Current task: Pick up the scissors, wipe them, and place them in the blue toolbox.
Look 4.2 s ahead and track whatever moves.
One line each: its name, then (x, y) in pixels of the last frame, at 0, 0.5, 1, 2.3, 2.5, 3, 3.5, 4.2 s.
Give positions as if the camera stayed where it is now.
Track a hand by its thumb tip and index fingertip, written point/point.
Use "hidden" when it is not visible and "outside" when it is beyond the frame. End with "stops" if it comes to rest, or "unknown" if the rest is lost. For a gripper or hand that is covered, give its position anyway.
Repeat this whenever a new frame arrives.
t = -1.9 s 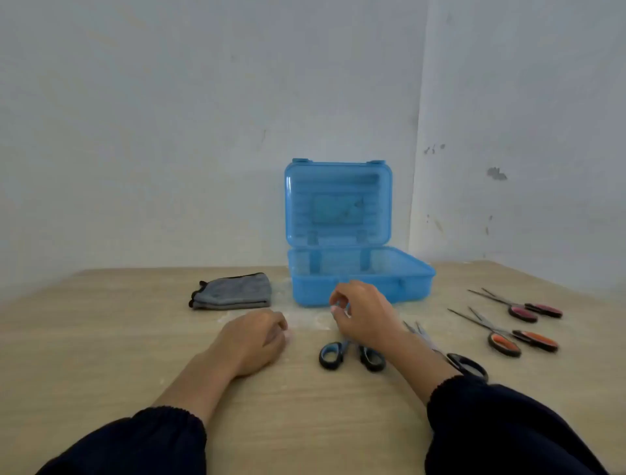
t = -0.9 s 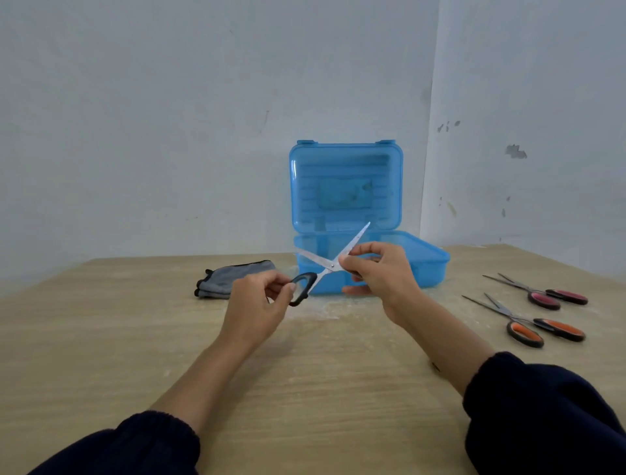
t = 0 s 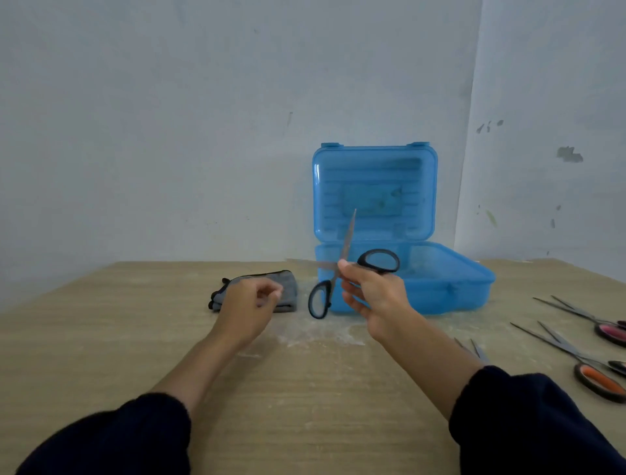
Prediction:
scissors with black and blue handles: (340, 268) (356, 270) (352, 258) (342, 255) (353, 255) (362, 248) (364, 277) (349, 265)
gray and green cloth: (256, 290) (274, 279) (320, 319) (318, 324) (320, 323) (309, 322) (306, 293) (299, 321)
left hand: (277, 289)/(283, 288) (274, 274)/(268, 285) (329, 256)/(333, 269) (337, 267)/(334, 275) (332, 265)/(329, 267) (326, 269)/(327, 273) (305, 244)/(307, 241) (342, 272)/(334, 266)
right hand: (338, 261)/(342, 266) (354, 263)/(360, 271) (346, 263)/(351, 266) (344, 252)/(346, 261) (356, 245)/(360, 254) (364, 237)/(367, 250) (355, 265)/(361, 275) (348, 262)/(352, 272)

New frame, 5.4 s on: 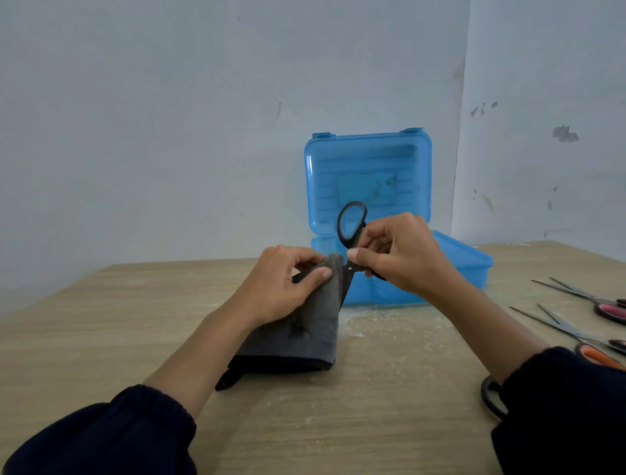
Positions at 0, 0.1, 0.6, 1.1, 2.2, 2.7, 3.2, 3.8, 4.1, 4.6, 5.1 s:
scissors with black and blue handles: (350, 264) (356, 263) (375, 272) (349, 249) (333, 261) (344, 248) (342, 250) (361, 275) (348, 273) (341, 274) (340, 269)
gray and green cloth: (298, 323) (295, 323) (297, 320) (276, 314) (296, 309) (290, 311) (290, 312) (293, 295) (299, 313) (296, 322) (295, 326)
left hand: (331, 268)/(332, 268) (326, 270)/(328, 270) (316, 273)/(318, 267) (293, 259)/(307, 262) (323, 262)/(323, 254) (318, 261)/(316, 262) (317, 264)/(320, 266) (299, 248)/(300, 237) (334, 271)/(328, 261) (333, 270)/(329, 270) (334, 273)/(329, 270)
right hand: (350, 251)/(360, 260) (355, 248)/(364, 258) (377, 266)/(382, 267) (358, 249)/(354, 243) (337, 258)/(335, 258) (345, 244)/(344, 244) (346, 242)/(346, 245) (362, 264)/(364, 270) (347, 264)/(353, 270) (342, 263)/(347, 276) (340, 259)/(348, 273)

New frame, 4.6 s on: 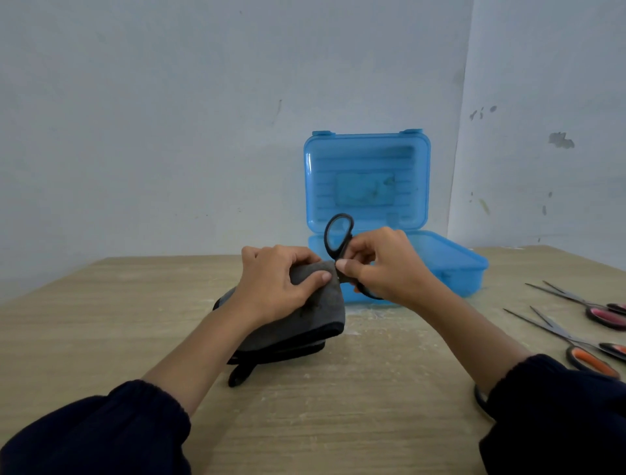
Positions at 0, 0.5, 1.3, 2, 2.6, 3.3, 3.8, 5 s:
scissors with black and blue handles: (339, 271) (338, 266) (377, 250) (343, 236) (323, 222) (336, 219) (370, 238) (378, 269)
gray and green cloth: (293, 318) (292, 322) (270, 329) (255, 327) stops
left hand: (331, 267)/(327, 267) (332, 271)/(328, 267) (296, 285)/(291, 281) (322, 272)/(325, 272) (314, 258)/(316, 255) (313, 258)/(319, 250) (310, 282)/(311, 286) (363, 323)/(364, 317)
right hand: (340, 260)/(345, 273) (339, 257)/(346, 271) (378, 236)/(381, 246) (355, 233)/(373, 233) (344, 243)/(351, 270) (337, 255)/(347, 259) (384, 244)/(389, 248) (418, 278)/(410, 284)

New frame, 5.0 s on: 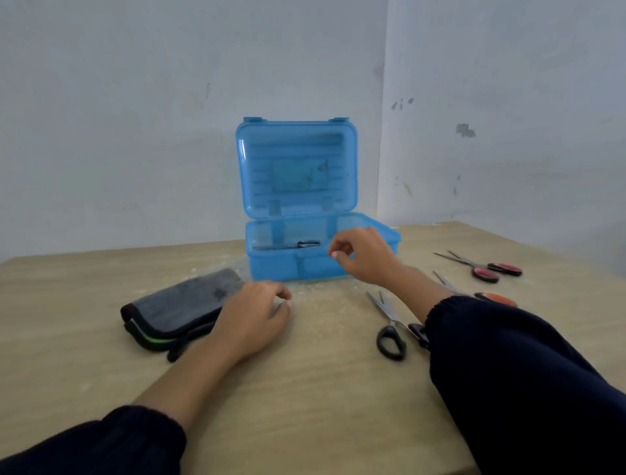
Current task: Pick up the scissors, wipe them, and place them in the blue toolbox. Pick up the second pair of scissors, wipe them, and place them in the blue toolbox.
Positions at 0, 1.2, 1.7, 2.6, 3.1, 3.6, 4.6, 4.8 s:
gray and green cloth: (186, 309) (186, 309) (186, 309) (186, 309) (200, 301) (222, 280) (228, 309) (227, 308)
scissors with black handles: (391, 315) (324, 253) (261, 212) (285, 228) (296, 237) (298, 242) (265, 252) (268, 247)
left hand: (287, 295)/(291, 290) (292, 274)/(293, 277) (231, 236)/(232, 237) (237, 265)/(241, 265) (220, 265)/(218, 263) (225, 235)/(224, 232) (258, 258)/(259, 266) (258, 257)/(260, 260)
right hand: (338, 253)/(332, 259) (323, 259)/(338, 248) (269, 215)/(284, 211) (283, 228)/(286, 233) (294, 231)/(302, 236) (294, 240)/(299, 242) (265, 249)/(265, 251) (267, 246)/(267, 246)

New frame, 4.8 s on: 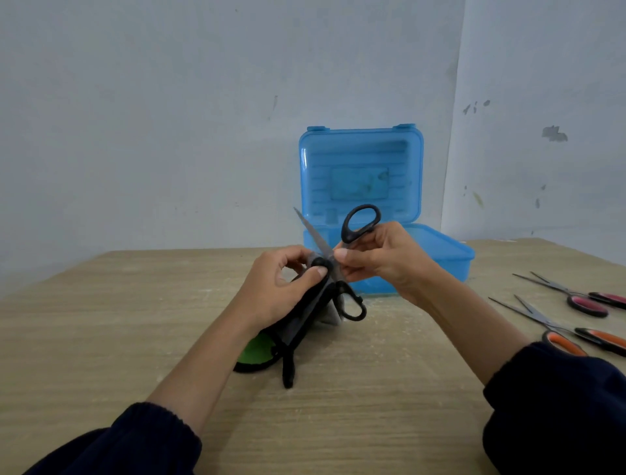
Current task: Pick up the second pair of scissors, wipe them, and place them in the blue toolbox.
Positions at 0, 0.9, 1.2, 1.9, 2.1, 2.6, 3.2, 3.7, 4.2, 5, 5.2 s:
gray and green cloth: (291, 318) (293, 317) (278, 300) (292, 320) (295, 324) (292, 315) (287, 310) (285, 320) (289, 310) (296, 308) (296, 309)
scissors with black handles: (333, 258) (344, 249) (375, 252) (351, 277) (338, 278) (352, 267) (344, 264) (348, 268) (354, 276) (331, 266) (332, 263)
left hand: (323, 267)/(323, 271) (315, 265)/(320, 271) (281, 241)/(288, 248) (316, 278)/(326, 275) (330, 287)/(327, 281) (322, 269)/(321, 271) (313, 264)/(313, 262) (313, 277)/(318, 277) (307, 271)/(311, 274) (314, 258)/(306, 255) (315, 263)/(321, 262)
right hand: (332, 257)/(332, 257) (346, 243)/(345, 248) (371, 244)/(374, 255) (341, 267)/(350, 271) (329, 273)/(339, 277) (344, 255)/(354, 264) (340, 251)/(349, 261) (344, 255)/(351, 264) (357, 263)/(363, 264) (335, 261)/(334, 257) (336, 257)/(336, 253)

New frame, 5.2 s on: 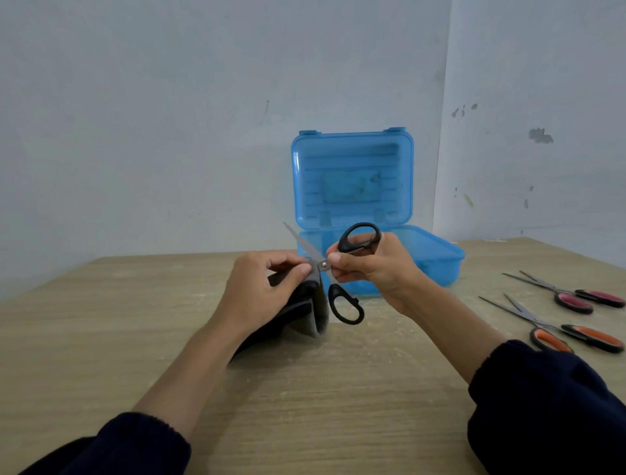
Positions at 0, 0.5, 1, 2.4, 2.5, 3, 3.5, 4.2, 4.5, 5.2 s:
gray and green cloth: (289, 311) (282, 315) (288, 311) (272, 315) (279, 320) (275, 320) (262, 329) (253, 330) stops
scissors with black handles: (324, 265) (331, 257) (322, 260) (338, 270) (332, 279) (346, 269) (350, 246) (302, 232) (292, 225) (350, 229)
left hand: (308, 265)/(313, 265) (302, 265)/(306, 268) (311, 261)/(306, 271) (309, 267)/(303, 271) (311, 274)/(312, 273) (301, 273)/(302, 276) (310, 301)/(313, 288) (307, 263)/(307, 264) (302, 252)/(303, 254) (349, 280)/(357, 282)
right hand: (328, 259)/(328, 255) (335, 252)/(334, 247) (325, 246)/(326, 250) (335, 254)/(341, 251) (329, 262)/(335, 259) (346, 256)/(352, 249) (361, 233)/(383, 233) (341, 237)/(331, 254) (329, 245)/(332, 240) (381, 243)/(383, 240)

